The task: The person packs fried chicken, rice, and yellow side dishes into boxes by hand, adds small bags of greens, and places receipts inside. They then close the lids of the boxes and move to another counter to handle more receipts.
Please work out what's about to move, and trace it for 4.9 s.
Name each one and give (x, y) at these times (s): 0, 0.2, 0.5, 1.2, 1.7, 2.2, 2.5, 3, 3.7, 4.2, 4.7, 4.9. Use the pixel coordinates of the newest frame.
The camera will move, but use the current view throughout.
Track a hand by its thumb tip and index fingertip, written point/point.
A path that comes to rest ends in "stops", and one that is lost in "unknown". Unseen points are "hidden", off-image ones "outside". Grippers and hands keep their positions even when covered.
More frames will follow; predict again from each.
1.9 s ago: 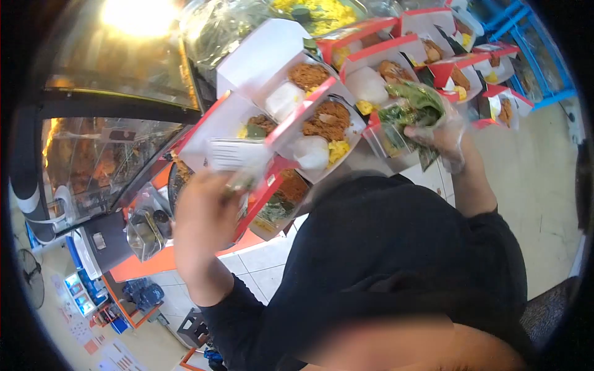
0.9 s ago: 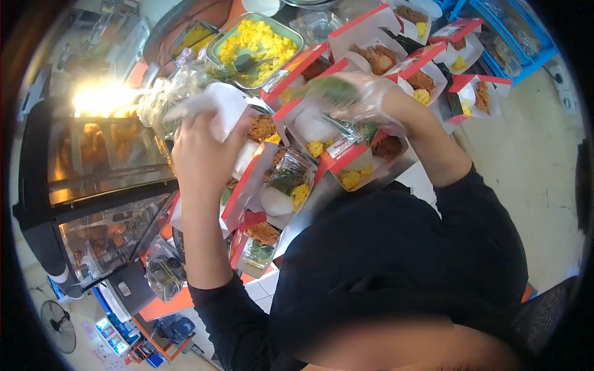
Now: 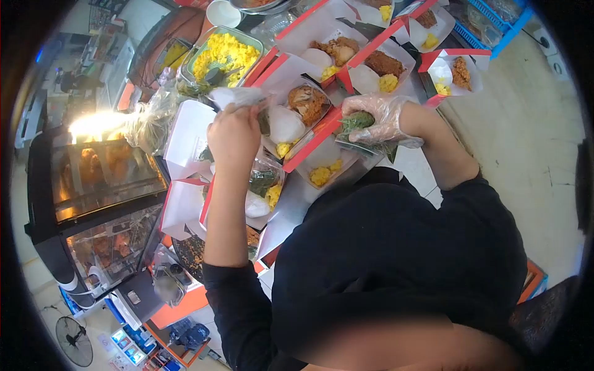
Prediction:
white paper receipt: (237, 96) (244, 90) (243, 96) (322, 158) (213, 141) (247, 111) (241, 108) (226, 102) (197, 92) (188, 257) (193, 289) (187, 311)
bunch of bagged greens: (364, 132) (365, 147) (334, 118) (287, 80) (292, 83) (247, 76) (245, 53) (325, 48) hidden hidden hidden hidden
small bag of greens: (263, 121) (274, 120) (269, 110) (298, 108) hidden hidden hidden hidden hidden hidden hidden hidden
small bag of greens: hidden hidden hidden (331, 198) (319, 155) stops
small bag of greens: hidden hidden hidden hidden hidden hidden (253, 100) (268, 86) stops
left hand: (257, 107)/(250, 114) (256, 106)/(250, 111) (249, 98)/(244, 109) (320, 176)/(309, 183) (234, 146)/(232, 155) (240, 88)/(235, 95) (245, 91)/(232, 98) (259, 67)/(247, 78) (200, 111)/(196, 95) (185, 272)/(175, 261) (194, 301)/(183, 297) (193, 319)/(190, 312)
right hand: (353, 137)/(347, 113) (354, 153)/(348, 133) (339, 129)/(314, 113) (277, 90)/(263, 82) (271, 92)/(272, 91) (226, 70)/(227, 72) (230, 52)/(225, 53) (317, 37)/(317, 34) (326, 51)/(319, 51) (336, 19)/(331, 13) (184, 88)/(187, 81) (179, 75)/(181, 74)

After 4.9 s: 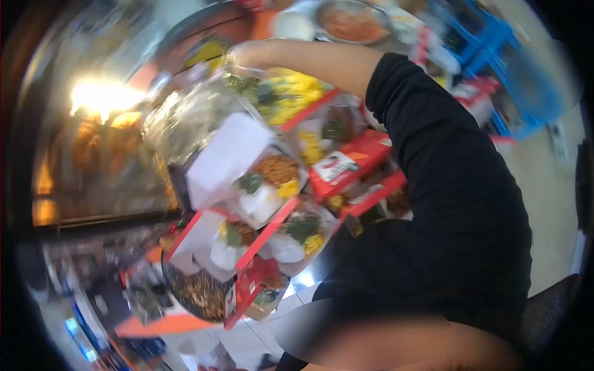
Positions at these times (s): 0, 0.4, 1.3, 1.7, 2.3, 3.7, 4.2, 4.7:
white paper receipt: (200, 357) (224, 343) (361, 227) (442, 130) (416, 150) (432, 180) (436, 177) (394, 225)
small bags of greens: hidden (529, 167) (462, 120) stops
bunch of red sauce packets: hidden hidden hidden hidden hidden (529, 150) (514, 152) (497, 74)
left hand: (210, 368)/(201, 357) (213, 305)/(201, 287) (378, 251)/(339, 235) (450, 147)/(418, 96) (420, 160)/(400, 112) (437, 192)/(419, 155) (441, 187)/(423, 153) (398, 233)/(369, 210)
right hand: (240, 78)/(240, 77) (538, 149)/(534, 145) (471, 104)/(469, 101) (483, 107)/(478, 99) (532, 138)/(529, 138) (536, 146)/(527, 136) (514, 151)/(511, 144) (499, 74)/(494, 72)

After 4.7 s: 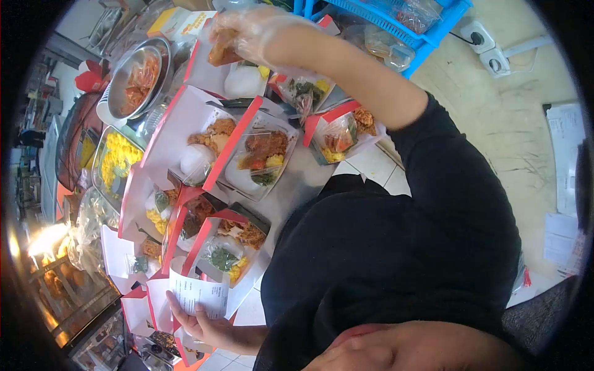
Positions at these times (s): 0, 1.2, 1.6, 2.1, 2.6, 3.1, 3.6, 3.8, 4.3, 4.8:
white paper receipt: (199, 295) (187, 312) (192, 322) (198, 333) (206, 365) (197, 368) (198, 365) (198, 365) (197, 362) (192, 358)
bunch of red sauce packets: (224, 46) (330, 139) (254, 40) hidden hidden hidden hidden hidden hidden hidden
bunch of red sauce packets: hidden hidden hidden hidden (227, 268) (225, 272) (188, 278) (175, 251) (183, 245) (131, 234)
left hand: (197, 305)/(170, 293) (186, 321)/(161, 310) unknown
right hand: (228, 42)/(216, 49) (344, 142)/(344, 129) (253, 55)/(248, 39) outside (234, 270)/(220, 269) (227, 268)/(223, 262) (173, 278)/(173, 270) (156, 254)/(158, 246) (169, 235)/(173, 226) (116, 226)/(115, 209)

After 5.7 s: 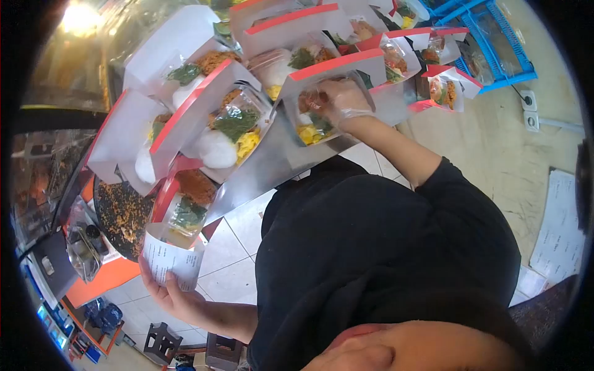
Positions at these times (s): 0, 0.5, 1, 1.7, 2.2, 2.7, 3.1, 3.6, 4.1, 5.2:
white paper receipt: (173, 260) (165, 269) (153, 255) (132, 226) (135, 311) (137, 287) (141, 284) (147, 288) (152, 292) (155, 291)
bunch of red sauce packets: (314, 100) (238, 122) hidden hidden hidden hidden hidden hidden hidden hidden
bunch of red sauce packets: hidden hidden hidden outside (157, 82) (175, 106) (203, 75) (185, 88) (177, 88) (142, 93)
left hand: (167, 274)/(141, 257) (164, 280)/(137, 264) (165, 144)/(115, 130) (130, 241)/(93, 234) (135, 320)/(118, 314) (137, 294)/(121, 283) (142, 292)/(125, 281) (150, 298)/(132, 286) (153, 300)/(135, 289) (156, 299)/(139, 288)
right hand: (316, 108)/(319, 89) (251, 144)/(246, 136) (498, 50)/(498, 52) outside (156, 85)/(159, 86) (166, 102)/(174, 79) (197, 71)/(194, 62) (175, 73)/(179, 62) (166, 80)/(171, 75) (134, 87)/(138, 86)

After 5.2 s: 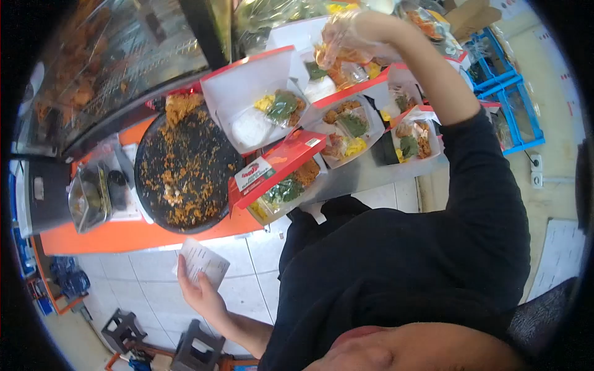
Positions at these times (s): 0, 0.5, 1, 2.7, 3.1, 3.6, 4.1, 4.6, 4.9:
white paper receipt: (203, 263) (211, 268) (336, 117) hidden outside outside outside outside outside
left hand: (201, 274)/(181, 254) (208, 277)/(190, 259) (383, 159)/(349, 118) (530, 261)/(544, 256) outside outside outside outside outside
right hand: (334, 48)/(334, 50) (311, 207)/(301, 206) (403, 61)/(400, 20) (330, 312)/(328, 304) (325, 360)/(326, 353) outside outside outside outside

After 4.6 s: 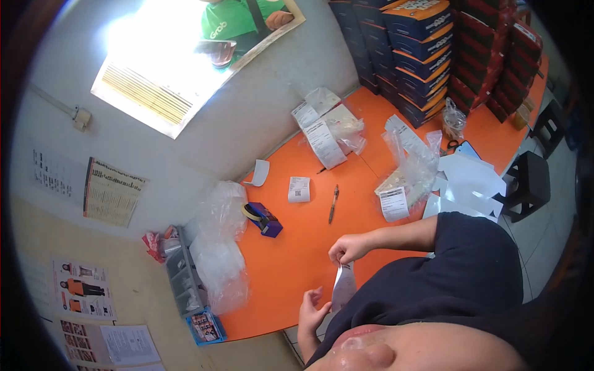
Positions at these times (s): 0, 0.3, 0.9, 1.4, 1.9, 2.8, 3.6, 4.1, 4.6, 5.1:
white paper receipt: (343, 284) (336, 296) (473, 355) hidden hidden hidden hidden hidden hidden hidden
left hand: (328, 300)/(321, 291) (338, 306)/(337, 298) (475, 356)/(480, 352) unknown
right hand: (344, 261)/(341, 265) (339, 280)/(331, 278) outside outside unknown

